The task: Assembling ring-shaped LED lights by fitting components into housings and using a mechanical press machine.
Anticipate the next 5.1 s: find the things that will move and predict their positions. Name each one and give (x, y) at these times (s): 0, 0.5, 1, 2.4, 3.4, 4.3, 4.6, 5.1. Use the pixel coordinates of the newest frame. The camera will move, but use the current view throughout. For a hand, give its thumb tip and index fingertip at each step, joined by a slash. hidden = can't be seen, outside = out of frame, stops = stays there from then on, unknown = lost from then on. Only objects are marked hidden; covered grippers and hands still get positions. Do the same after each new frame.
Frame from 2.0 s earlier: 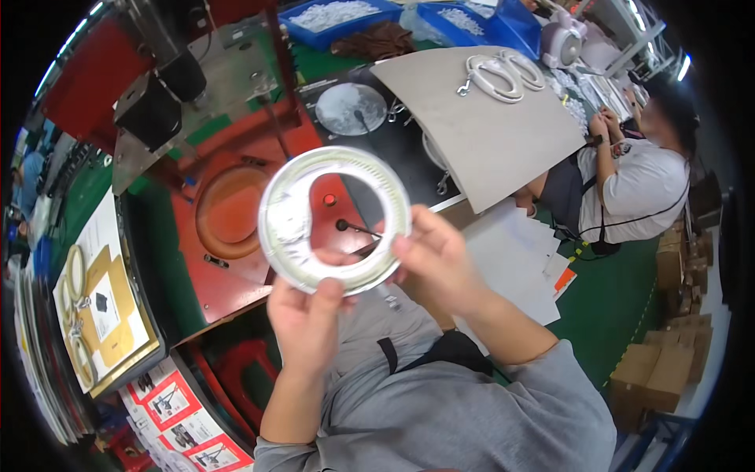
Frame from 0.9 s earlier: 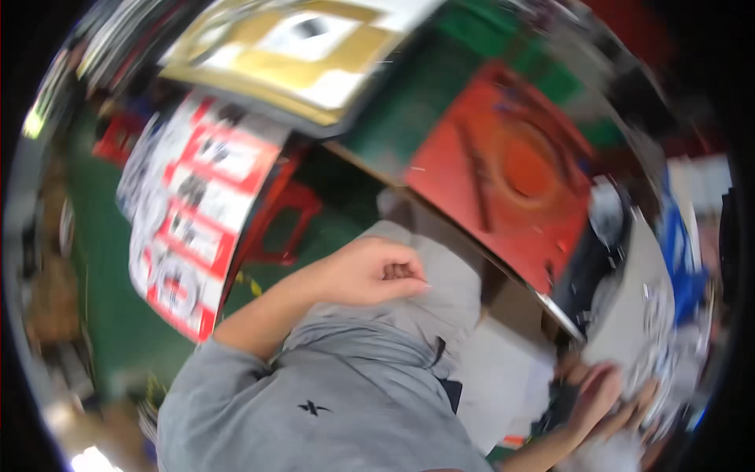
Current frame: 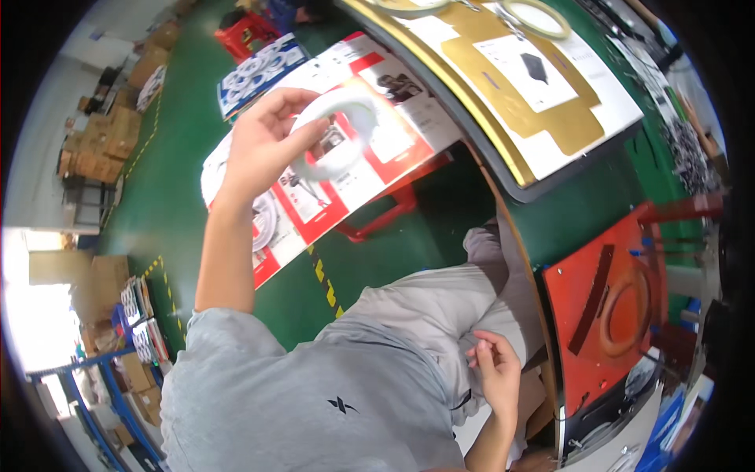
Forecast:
white plastic ring housing: (334, 136) (607, 327) (626, 310) stops
yellowish toothed ring with clasp: (533, 17) (533, 17) (533, 17) (519, 318) (552, 324) (542, 325) (523, 367) (533, 393)
thin black grease brush: (611, 399) (611, 399) (611, 399) (611, 399) (612, 386) (620, 398) (618, 408) (595, 396)
left hand: (318, 124)/(316, 100) (587, 374)/(618, 366) (601, 331)/(621, 326) (508, 289)/(545, 269) (535, 316)/(556, 299) (526, 313)/(550, 295) (551, 326)/(587, 326) (571, 344)/(605, 352)
right hand: (480, 343)/(474, 334) (461, 345)/(460, 337) (454, 342)/(453, 332) (561, 356)/(584, 308) (602, 395)/(608, 402) (613, 411)/(615, 410) (603, 433)/(609, 420) (587, 439)/(604, 426)

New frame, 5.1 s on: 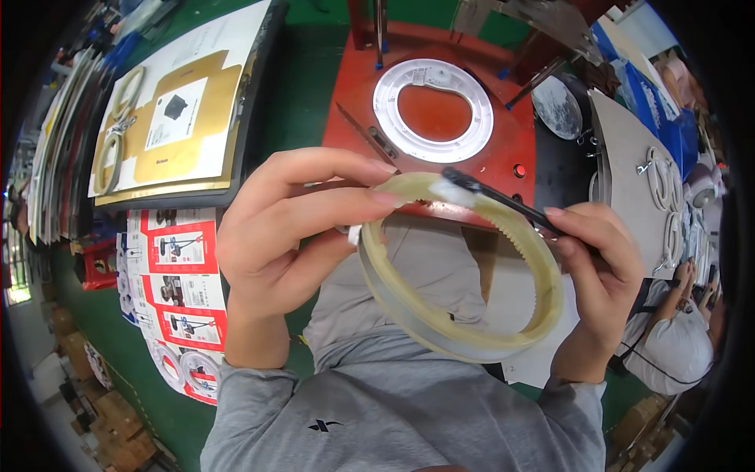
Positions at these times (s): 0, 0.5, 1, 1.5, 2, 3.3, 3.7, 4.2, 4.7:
yellowish toothed ring with clasp: (460, 265) (427, 280) (420, 260) (447, 146) (451, 94) (421, 87) (474, 85) (454, 83) (439, 89)
thin black grease brush: (507, 202) (607, 166) (571, 147) (579, 157) (579, 157) (579, 157) (579, 157) (579, 157) hidden
left hand: (361, 228)/(379, 196) (331, 223)/(339, 195) (331, 232)/(340, 201) (386, 148)/(381, 117) (415, 94)/(393, 95) (446, 124)/(426, 84) (501, 121)/(483, 84) (482, 112)/(460, 77) (388, 127)/(381, 96)
right hand: (561, 239)/(556, 211) (616, 224)/(618, 192) (572, 175)/(576, 159) (525, 200)/(551, 177) (431, 138)/(445, 117) (669, 82)/(669, 78) unknown

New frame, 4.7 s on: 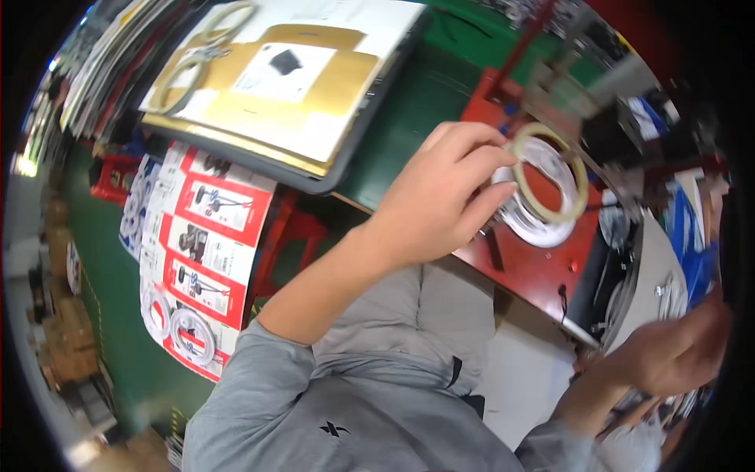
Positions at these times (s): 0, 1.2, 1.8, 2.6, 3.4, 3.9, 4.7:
left hand: (503, 191)/(511, 162) (480, 206)/(466, 180) outside/(548, 457) (450, 383)/(462, 379) (431, 400)/(450, 389) (437, 398)/(455, 388) (481, 231)/(486, 226)

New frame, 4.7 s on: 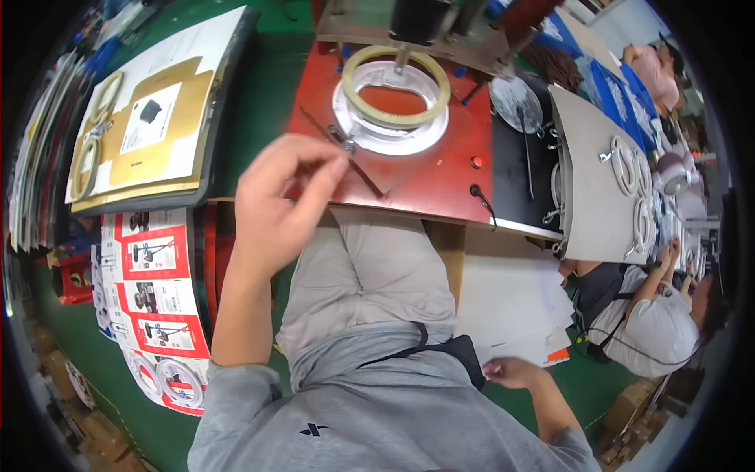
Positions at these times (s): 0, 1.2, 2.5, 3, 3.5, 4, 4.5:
yellowish toothed ring with clasp: (395, 87) (399, 92) (400, 103) (392, 108) (397, 108) (389, 114) (396, 114)
left hand: (340, 173)/(343, 165) (350, 139)/(354, 130) (346, 170)/(361, 136) (354, 127)/(347, 115) (361, 113)/(359, 95) (358, 104)/(357, 92) (355, 105)/(356, 99)
right hand: (485, 375)/(485, 371) (411, 136)/(407, 117) (401, 148)/(396, 130) (391, 152)/(388, 137) (393, 155)/(387, 136) (404, 97)/(419, 65) (393, 102)/(421, 71)

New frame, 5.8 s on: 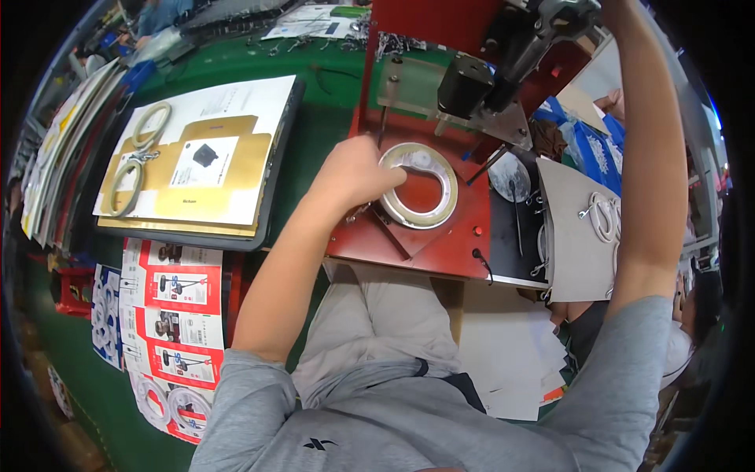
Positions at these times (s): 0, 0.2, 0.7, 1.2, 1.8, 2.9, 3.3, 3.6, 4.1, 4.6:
white plastic ring housing: (416, 186) (402, 196) (265, 229) (225, 239) (229, 241) (261, 257) (280, 259) (289, 260) (296, 263) (245, 266)
yellowish toothed ring with clasp: (416, 185) (403, 195) (271, 228) (224, 239) (231, 241) (266, 254) (289, 257) (295, 258) (301, 262) (246, 266)
green-handled cutting pliers: hidden hidden hidden hidden hidden (303, 228) (325, 223) (330, 224) (340, 229) (344, 217)
red-handled press lever: (604, 4) outside outside stops
left hand: (387, 174)/(365, 166) (388, 193)/(380, 195) (232, 257)/(244, 243) (198, 277)/(213, 259) (212, 276)/(216, 260) (275, 301)/(250, 282) (302, 305)/(275, 287) (308, 307)/(283, 287) (305, 305)/(282, 286) (242, 303)/(230, 287)

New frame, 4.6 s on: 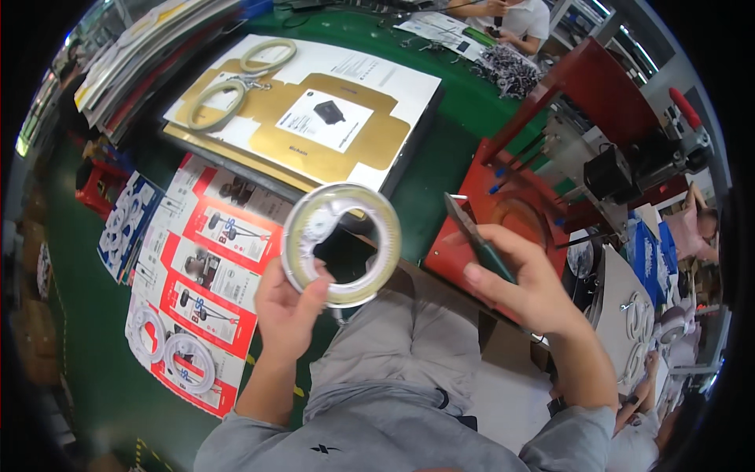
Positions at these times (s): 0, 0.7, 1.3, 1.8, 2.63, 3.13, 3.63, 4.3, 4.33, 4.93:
white plastic ring housing: (341, 244) (283, 243) (319, 253) (424, 256) (561, 321) (606, 353) (617, 356) hidden hidden hidden
yellowish toothed ring with clasp: (341, 244) (283, 243) (319, 253) (424, 256) (561, 321) (606, 353) (617, 356) hidden hidden hidden
green-handled cutting pliers: (477, 240) (456, 169) hidden hidden hidden hidden hidden hidden hidden hidden
left hand: (321, 281)/(311, 259) (255, 280)/(250, 254) (280, 289)/(284, 265) (386, 287)/(393, 269) (546, 339)/(537, 325) (561, 380)/(567, 365) (494, 367)/(496, 358) (318, 243)/(315, 247) (287, 243)/(283, 244) (211, 353)/(190, 354)
right hand: (467, 271)/(455, 244) (458, 175)/(428, 172) (448, 79)/(471, 63) (450, 345)/(451, 326) (517, 376)/(523, 380) (608, 378)/(601, 373) (615, 370)/(601, 383) (504, 362)/(497, 368) (490, 361)/(484, 368) (418, 344)/(416, 348)

